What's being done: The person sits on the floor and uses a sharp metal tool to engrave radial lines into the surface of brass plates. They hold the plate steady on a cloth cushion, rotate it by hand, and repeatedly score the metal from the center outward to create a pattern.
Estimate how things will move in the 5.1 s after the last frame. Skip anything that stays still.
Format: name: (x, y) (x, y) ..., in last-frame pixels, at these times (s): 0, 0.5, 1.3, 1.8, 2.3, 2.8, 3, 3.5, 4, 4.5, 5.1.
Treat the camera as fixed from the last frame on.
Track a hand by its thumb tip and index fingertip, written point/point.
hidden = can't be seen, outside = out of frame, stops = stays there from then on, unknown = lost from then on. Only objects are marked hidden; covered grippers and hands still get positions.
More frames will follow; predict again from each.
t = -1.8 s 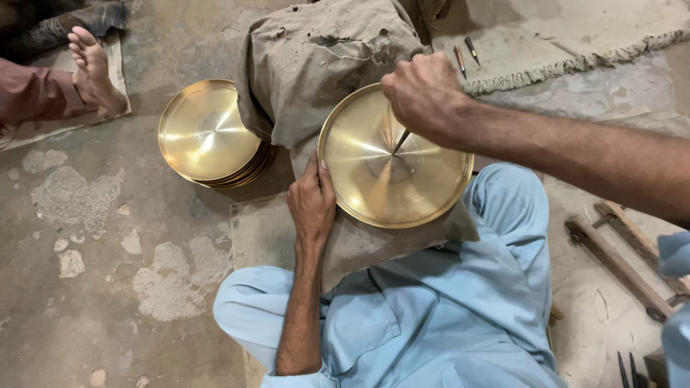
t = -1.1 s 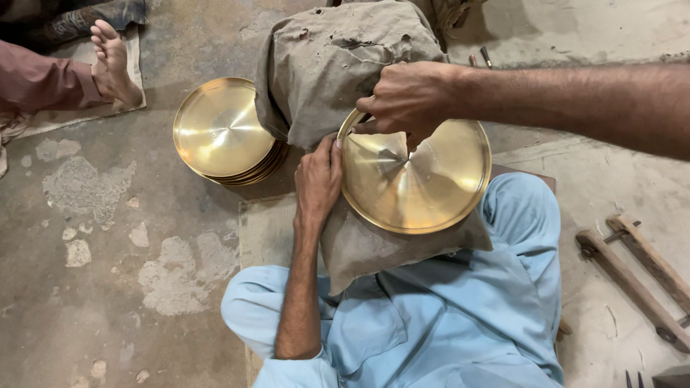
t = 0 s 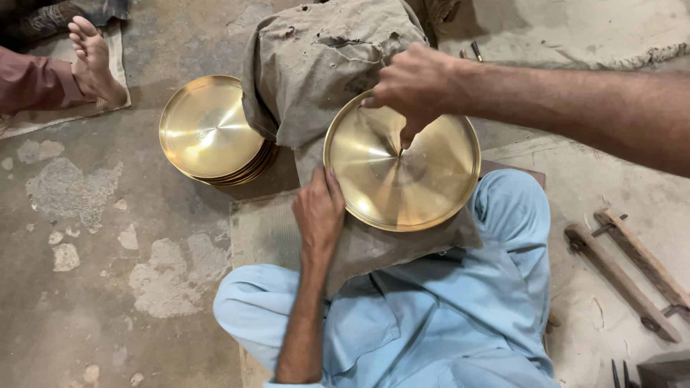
metal divider compass: (401, 148) (405, 150) (405, 153) (394, 133) (348, 119) (380, 107) (402, 134) (363, 108) (404, 137) (395, 138) (367, 107)
left hand: (330, 170)/(331, 171) (324, 220)/(313, 210) outside/(223, 387) (298, 170)/(298, 170) (330, 164)/(326, 131) (331, 154)/(328, 125) (332, 157)/(328, 127) (324, 128)/(315, 137) (336, 182)/(331, 197) (327, 148)/(324, 159) (327, 121)/(322, 131)
right hand: (411, 149)/(377, 105) (410, 150)/(405, 107) (414, 154)/(402, 111) (400, 138)/(357, 115) (369, 131)/(329, 131) (396, 131)/(360, 98) (406, 145)/(397, 88) (401, 129)/(345, 117) (406, 142)/(391, 89) (403, 128)/(356, 105) (404, 131)/(373, 109)

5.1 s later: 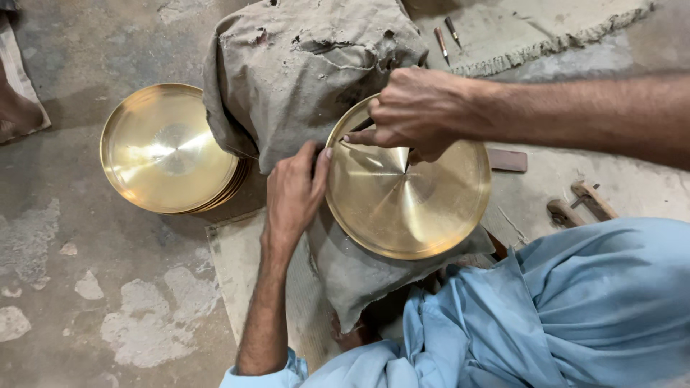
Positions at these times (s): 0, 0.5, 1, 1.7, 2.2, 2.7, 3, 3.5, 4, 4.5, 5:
round brass plate: (406, 175) (404, 171) (405, 169) (412, 171) (431, 164) (454, 183) (484, 190) (295, 322) (268, 320) outside outside
round brass plate: (170, 148) (170, 148) (170, 148) (170, 148) (170, 148) (170, 148) (170, 148) (170, 148) (170, 148) (171, 150) (148, 159)
metal divider compass: (369, 125) (415, 162) (411, 156) (378, 118) (435, 162) (430, 163) (419, 64) (487, 51) (479, 65) (451, 86) (480, 94)
left hand: (327, 149)/(320, 159) (344, 214)/(338, 218) (328, 161)/(321, 167) (332, 147)/(323, 154) (367, 214)/(360, 231) (355, 197)/(349, 200) (359, 166)/(353, 178) (189, 360)/(195, 344) (204, 331)/(202, 334) (137, 184)/(124, 199) (92, 194)/(94, 206)
right hand: (415, 151)/(376, 127) (420, 164)/(414, 103) (418, 166)/(371, 113) (417, 141)/(366, 119) (444, 168)/(469, 116) (437, 156)/(468, 118) (397, 89)/outside (457, 92)/outside (439, 109)/outside (420, 125)/(394, 5) (449, 127)/(426, 13)

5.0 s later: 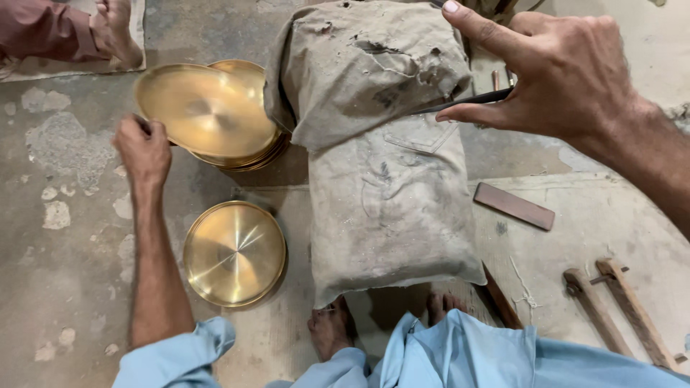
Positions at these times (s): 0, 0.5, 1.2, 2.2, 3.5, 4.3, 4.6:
round brass plate: (207, 110) (303, 163) (403, 181) stops
metal divider compass: (485, 97) (510, 109) (411, 146) (402, 140) (417, 165) (399, 168) (410, 166)
left hand: (154, 112)/(152, 122) (209, 173)/(200, 183) (397, 176)/(404, 159) (408, 173)/(411, 162) (326, 158)/(330, 151) (326, 144)/(333, 146) (326, 175)/(330, 180)
right hand: (454, 125)/(449, 13) (471, 144)/(454, 28) (414, 174)/(368, 125) (410, 174)/(368, 118) (421, 171)/(416, 116) (392, 141)/(380, 132) (415, 170)/(402, 111)

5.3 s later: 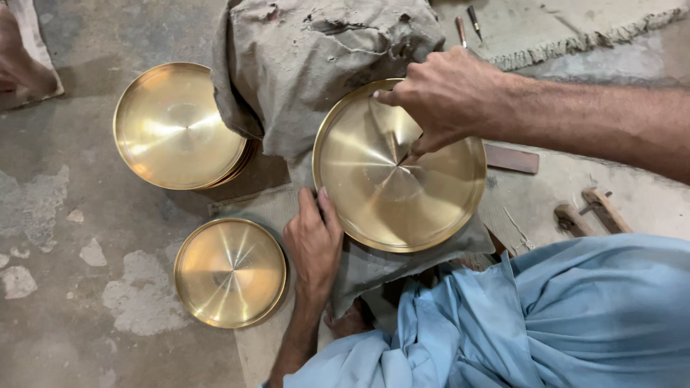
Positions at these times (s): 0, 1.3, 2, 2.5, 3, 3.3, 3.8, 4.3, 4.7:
metal divider compass: (406, 156) (400, 157) (401, 157) (406, 155) (406, 152) (404, 155) (407, 148) (372, 148) (343, 148)
left hand: (322, 190)/(320, 202) (323, 163)/(319, 156) (323, 162)/(321, 150) (321, 182)/(316, 179) (331, 190)/(326, 189) (326, 175)/(319, 175) (329, 183)/(324, 186) (323, 169)/(319, 155) (324, 171)/(318, 153)
right hand: (415, 166)/(382, 97) (401, 135)/(361, 122) (400, 127)/(351, 128) (407, 147)/(366, 108) (418, 160)/(389, 95) (413, 147)/(397, 101) (417, 153)/(379, 93) (408, 148)/(421, 111) (368, 141)/(378, 125)

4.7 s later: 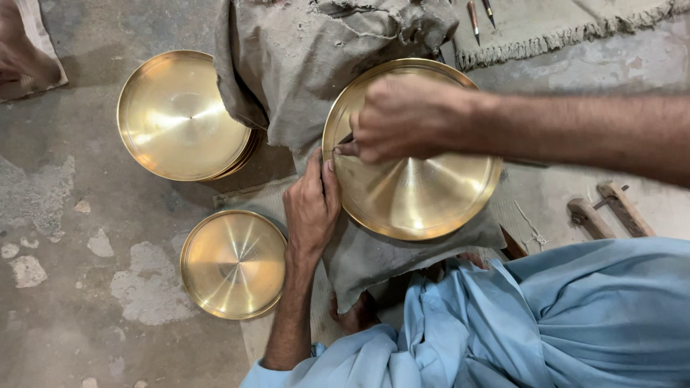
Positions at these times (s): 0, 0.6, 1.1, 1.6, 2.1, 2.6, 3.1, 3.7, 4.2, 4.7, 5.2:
metal divider compass: (349, 138) (420, 145) (421, 143) (422, 140) (365, 108) (421, 141) (421, 140) (360, 116) (426, 142) stops
left hand: (329, 163)/(323, 144) (332, 167)/(326, 146) (329, 137)/(326, 126) (338, 173)/(329, 181) (333, 128)/(326, 134) (334, 166)/(327, 168) (338, 166)/(327, 143) (331, 135)/(329, 118) (354, 190)/(337, 170) (347, 154)/(339, 129) (346, 169)/(333, 139)
right hand: (376, 131)/(387, 114) (436, 149)/(473, 103) (395, 124)/(404, 117) (431, 148)/(418, 75) (419, 107)/(402, 99) (425, 127)/(391, 88) (430, 143)/(388, 81) (403, 115)/(405, 98) (441, 144)/(443, 78) (416, 117)/(384, 102) (432, 152)/(472, 99)

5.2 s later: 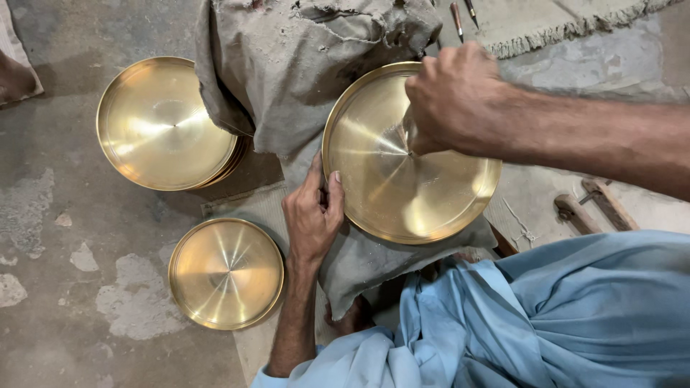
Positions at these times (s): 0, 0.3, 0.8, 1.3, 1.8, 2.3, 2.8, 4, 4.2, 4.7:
round brass plate: (412, 153) (410, 154) (411, 153) (412, 154) (415, 154) (421, 156) (235, 250) (228, 286) stops
round brass plate: (168, 124) (168, 124) (168, 124) (168, 124) (168, 124) (168, 124) (168, 124) (164, 133) (166, 133) (106, 144)
metal divider compass: (412, 149) (413, 148) (415, 146) (417, 150) (424, 149) (456, 112) (511, 140) (480, 195) (490, 203) (506, 214)
left hand: (335, 175)/(321, 145) (335, 175)/(320, 147) (334, 175)/(320, 146) (333, 155)/(326, 139) (337, 182)/(326, 176) (351, 149)/(341, 159) (157, 306)/(160, 294) (132, 162)/(113, 177) (139, 168)/(126, 181) (27, 148)/(16, 146)
right hand: (421, 155)/(458, 101) (390, 126)/(399, 115) (428, 155)/(392, 84) (424, 139)/(404, 80) (435, 156)/(449, 87) (442, 139)/(438, 29) (472, 178)/(476, 48) (455, 227)/(428, 135) (463, 234)/(441, 144) (483, 243)/(457, 151)

